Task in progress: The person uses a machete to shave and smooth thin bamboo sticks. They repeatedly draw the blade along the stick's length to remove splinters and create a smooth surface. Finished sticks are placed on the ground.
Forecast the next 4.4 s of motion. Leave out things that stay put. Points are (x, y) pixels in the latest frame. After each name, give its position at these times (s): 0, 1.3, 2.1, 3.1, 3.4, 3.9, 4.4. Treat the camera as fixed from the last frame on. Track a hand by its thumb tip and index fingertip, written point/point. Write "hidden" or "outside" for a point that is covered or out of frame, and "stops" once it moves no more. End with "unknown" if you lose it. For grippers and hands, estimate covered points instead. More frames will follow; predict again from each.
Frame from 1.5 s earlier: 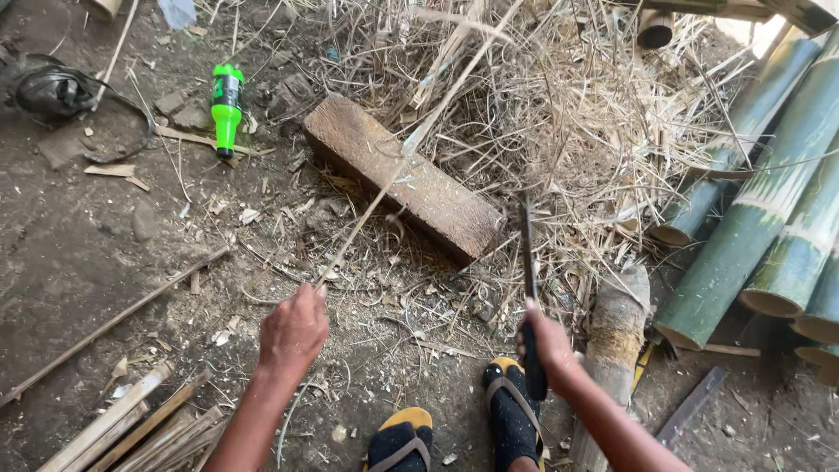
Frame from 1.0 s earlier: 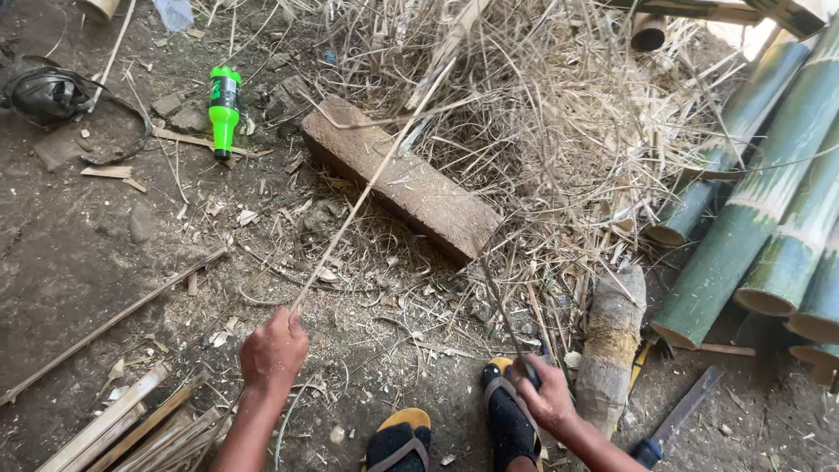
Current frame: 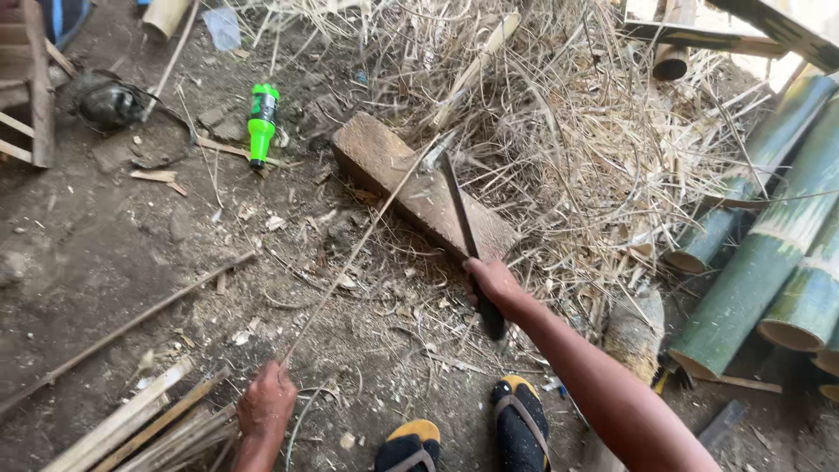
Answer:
machete with dark wrapped handle: (469, 243) (466, 340) (478, 350) (494, 282) (462, 281) (508, 257) (484, 268)
thin pale bamboo stick: (351, 260) (403, 150) (303, 249) (325, 317) (324, 325) (327, 318) (330, 332)
left hand: (280, 370)/(278, 377) (327, 311)/(331, 333) (304, 268)/(330, 299) (356, 310)/(351, 310) (364, 303)/(357, 315) (341, 312)/(339, 319) (341, 319)/(338, 322)
right hand: (464, 264)/(468, 278) (457, 379)/(460, 397) (459, 386)/(463, 402) (499, 328)/(525, 327) (474, 315)/(487, 337) (511, 305)/(527, 308) (480, 307)/(499, 316)

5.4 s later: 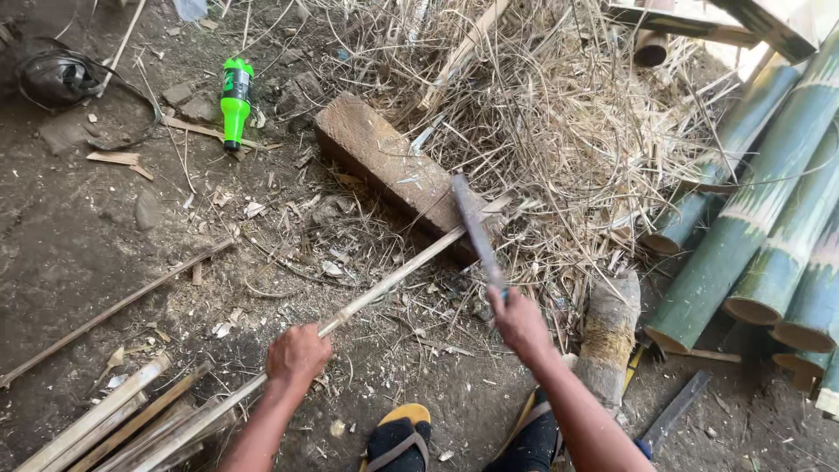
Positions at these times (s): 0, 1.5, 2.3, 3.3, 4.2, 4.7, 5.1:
machete with dark wrapped handle: (485, 252) (499, 277) (492, 294) (463, 289) (441, 277) (417, 303) (467, 268)
thin pale bamboo stick: (288, 359) (256, 201) (229, 223) (273, 341) (297, 345) (273, 345) (236, 357)
left hand: (317, 333)/(314, 342) (324, 164)/(346, 202) (318, 174)/(339, 210) (353, 298)/(348, 280) (358, 293)/(358, 304) (310, 316)/(296, 334) (253, 345)/(246, 353)
right hand: (487, 294)/(500, 310) (482, 303)/(497, 304) (488, 308)/(508, 305) (473, 340)/(498, 324) (451, 316)/(473, 324) (462, 315)/(478, 313) (505, 285)/(521, 287)

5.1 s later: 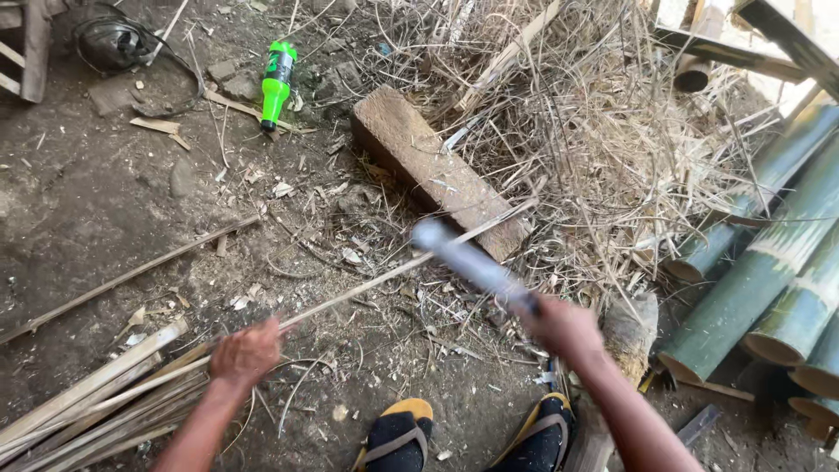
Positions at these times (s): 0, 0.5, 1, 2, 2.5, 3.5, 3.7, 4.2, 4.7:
machete with dark wrapped handle: (490, 275) (434, 298) (425, 309) (476, 272) (447, 275) (458, 277) (436, 288) (469, 275) (531, 244)
thin pale bamboo stick: (256, 337) (307, 329) (306, 327) (332, 321) (345, 314) (356, 307) (349, 306) (315, 327) (303, 339)
left hand: (273, 327)/(265, 334) (375, 294)/(368, 308) (358, 300)/(348, 320) (368, 297)/(363, 305) (370, 305)/(368, 308) (361, 302)/(353, 315) (370, 297)/(364, 310) (325, 323)/(318, 334) (369, 313)/(354, 293)
right hand: (528, 297)/(543, 300) (460, 332)/(483, 336) (463, 323)/(480, 325) (487, 313)/(502, 334) (454, 322)/(474, 337) (479, 313)/(493, 322) (457, 319)/(479, 333) (487, 306)/(506, 323) (536, 267)/(552, 287)

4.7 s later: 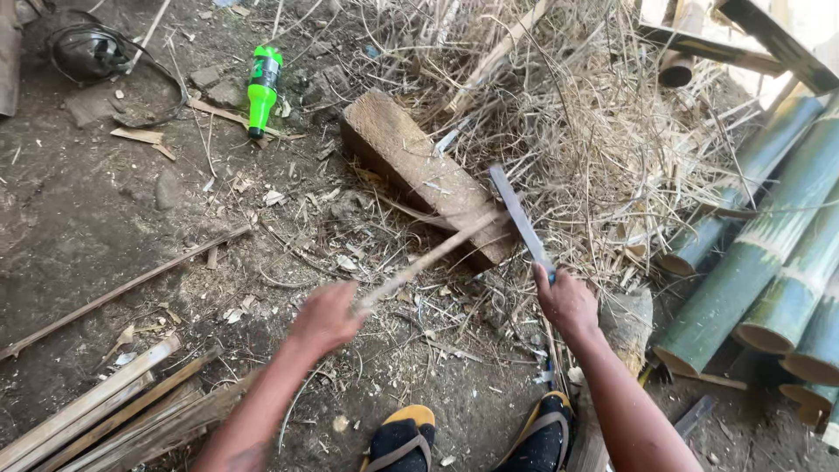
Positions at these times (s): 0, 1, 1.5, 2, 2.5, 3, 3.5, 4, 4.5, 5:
machete with dark wrapped handle: (532, 241) (572, 263) (493, 339) (488, 306) stops
thin pale bamboo stick: (302, 344) (272, 345) (238, 354) outside outside outside hidden hidden hidden hidden
bunch of bamboo shavings: hidden hidden hidden hidden hidden hidden (339, 232) (345, 220) (356, 250) (343, 270)
left hand: (369, 315)/(353, 294) (345, 308)/(338, 315) (409, 259)/(403, 243) (264, 345)/(267, 347) (239, 346)/(242, 347) (245, 383)/(225, 363) (292, 322)/(251, 300) (330, 313)/(308, 296) (251, 358)/(204, 352) (206, 360)/(185, 367)
right hand: (537, 265)/(554, 285) (568, 271)/(561, 301) (477, 343)/(477, 359) (357, 333)/(360, 318) (262, 348)/(263, 329) (299, 362)/(281, 337) (368, 242)/(368, 216) (367, 235)/(374, 218) (418, 253)/(447, 235) (380, 310)/(392, 274)

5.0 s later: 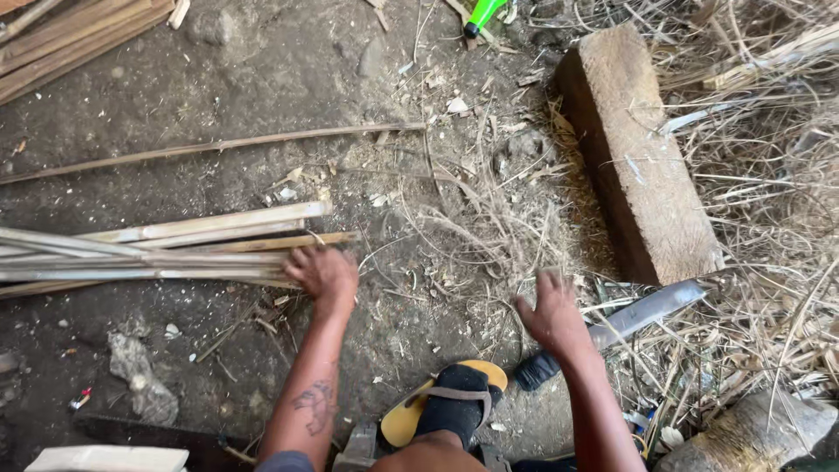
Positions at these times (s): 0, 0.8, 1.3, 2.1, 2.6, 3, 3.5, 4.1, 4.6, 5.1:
long flat bamboo strip: (197, 148) (197, 148) (197, 148) (197, 148) (197, 148) (330, 149) (629, 317) outside outside outside
bunch of bamboo shavings: (496, 236) (478, 212) outside hidden hidden hidden hidden hidden hidden hidden
left hand: (349, 249)/(331, 245) (464, 229)/(460, 231) (666, 272)/(665, 248) (564, 306)/(552, 305) (440, 179)/(428, 146) (477, 189)/(474, 192) (493, 291)/(490, 292) (607, 334)/(600, 323) (590, 322)/(592, 297) (534, 302)/(519, 307)
right hand: (511, 293)/(539, 266) (462, 270)/(494, 230) outside (596, 336)/(587, 322) (624, 243)/(649, 235) (533, 266)/(538, 255) outside (743, 313)/(743, 310) (770, 279)/(768, 276) (693, 197)/(699, 192)

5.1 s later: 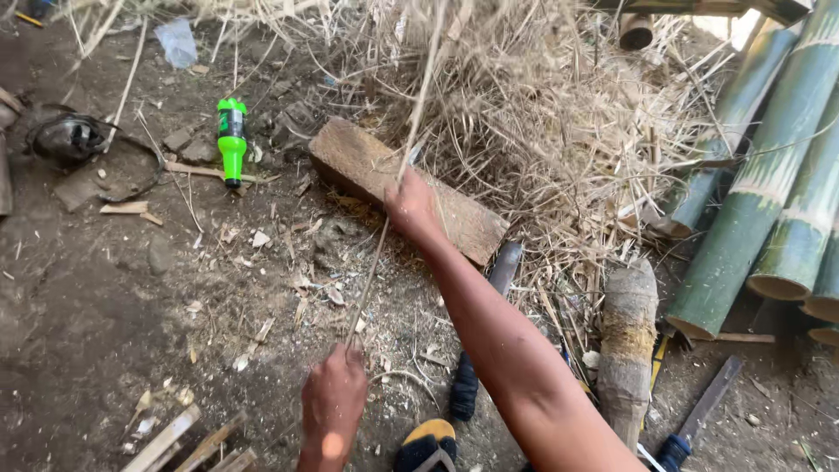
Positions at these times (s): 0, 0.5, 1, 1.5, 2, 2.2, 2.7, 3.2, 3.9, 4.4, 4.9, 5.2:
machete with dark wrapped handle: (482, 328) (482, 328) (494, 323) (564, 270) (497, 262) (489, 266) (475, 287) (473, 274) (462, 287) (445, 283) (450, 301) (478, 278)
long flat bamboo strip: (391, 216) (461, 264) (507, 234) (485, 241) (518, 193) (507, 204) (483, 218) (463, 224) (478, 227) (462, 225) (445, 253) (452, 251)
left hand: (352, 355)/(352, 366) (423, 304)/(410, 280) (345, 317)/(329, 294) (400, 297)/(390, 290) (402, 290)/(394, 303) (392, 311)/(368, 297) (349, 328)/(343, 335) (332, 339)/(325, 346) (340, 333)/(336, 341) (303, 346)/(298, 355) (355, 333)/(351, 338) (350, 338)/(344, 340)
right hand: (393, 194)/(398, 187) (482, 295)/(498, 290) (477, 352)/(491, 350) (545, 327)/(553, 324) (534, 309)/(545, 282) (510, 311)/(529, 296) (500, 328)/(514, 325) (492, 324)/(509, 324) (490, 328)/(501, 324) (486, 319)/(500, 314) (478, 326)/(495, 326) (491, 323)/(504, 329)

